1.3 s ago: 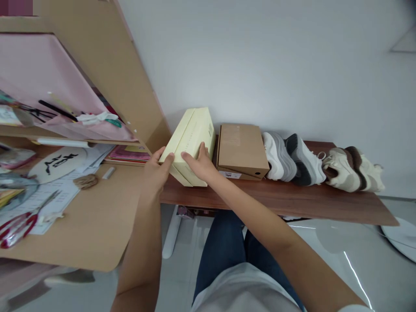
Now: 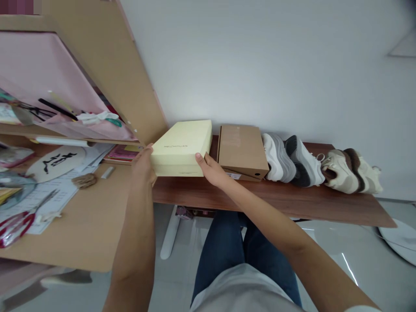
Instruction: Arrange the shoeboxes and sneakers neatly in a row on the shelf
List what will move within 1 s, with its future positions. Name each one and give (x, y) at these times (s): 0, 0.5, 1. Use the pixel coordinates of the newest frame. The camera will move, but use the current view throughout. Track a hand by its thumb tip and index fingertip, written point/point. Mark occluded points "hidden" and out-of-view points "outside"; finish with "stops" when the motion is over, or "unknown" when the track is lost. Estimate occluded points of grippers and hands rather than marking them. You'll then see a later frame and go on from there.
pale yellow shoebox: (183, 147) (189, 149) (191, 148)
right hand: (197, 156)/(199, 149) (195, 165)/(197, 157) (224, 163)/(226, 146)

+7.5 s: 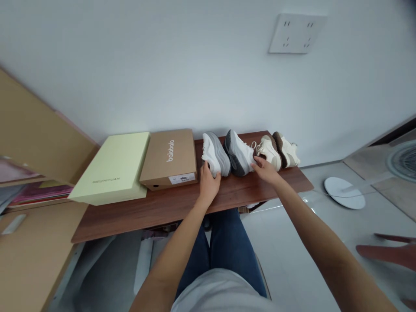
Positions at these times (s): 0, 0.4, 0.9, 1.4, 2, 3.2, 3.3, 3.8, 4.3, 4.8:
white sneaker with grey sole: (216, 154) (216, 154) (212, 144) (209, 149) (208, 150) (210, 154) stops
white sneaker with grey sole: (239, 153) (240, 153) (239, 142) (232, 146) (228, 148) (232, 150) stops
small cream sneaker with brown sole: (268, 153) (268, 153) (268, 153) (268, 153) (268, 153) (268, 152) (268, 152) (268, 149) (260, 137) (257, 141)
small cream sneaker with brown sole: (287, 151) (287, 151) (287, 151) (287, 151) (287, 151) (286, 149) (286, 149) (286, 148) (278, 139) (273, 141)
left hand: (218, 174)/(208, 161) (219, 171)/(216, 166) (221, 164)/(218, 159) (220, 167)/(218, 161) (219, 169)/(218, 162) (270, 170)/(263, 163) (271, 170)/(265, 165) (271, 164)/(269, 160) (267, 155)/(267, 150) (265, 157)/(265, 152)
right hand: (250, 164)/(251, 157) (246, 163)/(245, 161) (242, 156)/(242, 148) (235, 162)/(235, 157) (230, 163)/(229, 160) (296, 158)/(296, 149) (293, 160)/(294, 153) (288, 159)/(288, 157) (280, 151)/(278, 144) (276, 152)/(274, 145)

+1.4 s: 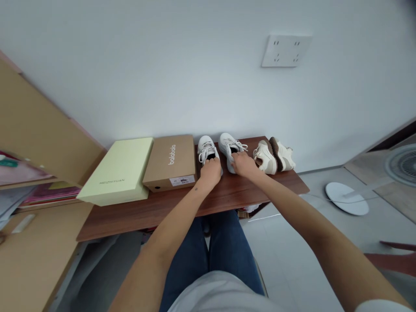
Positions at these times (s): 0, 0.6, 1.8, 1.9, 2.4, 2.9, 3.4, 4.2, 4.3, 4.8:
small cream sneaker with brown sole: (265, 158) (265, 158) (265, 156) (265, 156) (265, 153) (257, 142) (255, 145) (255, 145) (255, 144) (257, 148)
small cream sneaker with brown sole: (282, 154) (282, 154) (282, 153) (283, 153) (282, 152) (274, 143) (270, 145) (272, 148) stops
left hand: (218, 170)/(217, 165) (218, 172)/(217, 166) (267, 173)/(260, 167) (268, 173)/(262, 169) (268, 168)/(265, 164) (264, 159)/(264, 154) (262, 161)/(262, 156) (267, 152)/(266, 147) (268, 147)/(267, 142) (246, 194)/(250, 193)
right hand: (233, 165)/(233, 161) (228, 166)/(227, 163) (291, 161)/(291, 153) (289, 164)/(290, 157) (284, 162)/(285, 161) (276, 155)/(275, 148) (272, 156)/(271, 150) (274, 149)/(273, 144) (276, 145)/(276, 140) (281, 188)/(275, 180)

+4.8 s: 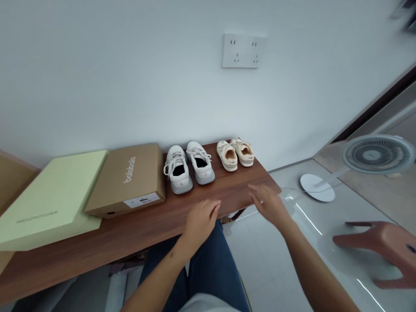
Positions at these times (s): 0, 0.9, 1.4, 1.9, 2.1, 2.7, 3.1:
white sneaker with grey sole: (200, 162) (200, 162) (200, 162) (200, 162) (199, 160) (210, 161) (211, 164)
left hand: (216, 208)/(221, 205) (238, 170)/(225, 157) (229, 161)/(229, 161) (210, 187)/(199, 174) (189, 181)/(179, 172) unknown
right hand: (252, 196)/(247, 188) (246, 162)/(258, 151) (257, 153)/(253, 153) (251, 162)/(257, 159) (197, 177)/(205, 163) (218, 167)/(216, 168) (225, 177)/(231, 173)

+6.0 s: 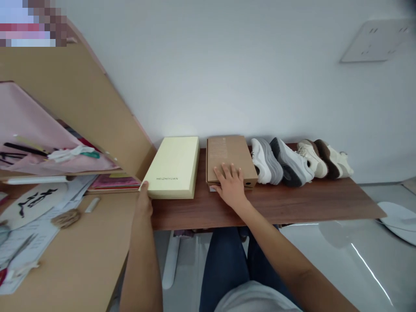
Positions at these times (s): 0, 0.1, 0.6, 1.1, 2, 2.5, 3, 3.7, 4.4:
pale yellow shoebox: (173, 166) (174, 168) (166, 168) (176, 166) (183, 172) (181, 175) (175, 174) (178, 172) (179, 171)
left hand: (146, 183)/(149, 180) (142, 183)/(149, 179) (157, 185)/(148, 173) (185, 196)/(177, 179) (165, 193)/(162, 191) unknown
right hand: (213, 186)/(215, 171) (209, 188)/(210, 174) (189, 187)/(187, 182) (197, 181)/(191, 182) (220, 188)/(227, 169) (200, 203)/(206, 186) (196, 200)/(205, 179) (188, 185)/(202, 169) (192, 180)/(203, 170)

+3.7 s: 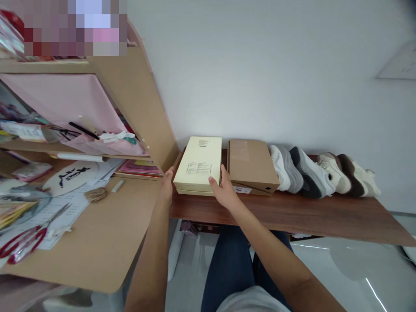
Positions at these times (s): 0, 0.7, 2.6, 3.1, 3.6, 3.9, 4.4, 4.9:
left hand: (170, 171)/(173, 167) (176, 171)/(183, 170) (182, 167)/(183, 163) (191, 174)/(195, 175) (187, 174)/(190, 175) (170, 171)/(173, 165) (169, 170)/(170, 164) (171, 173)/(172, 167)

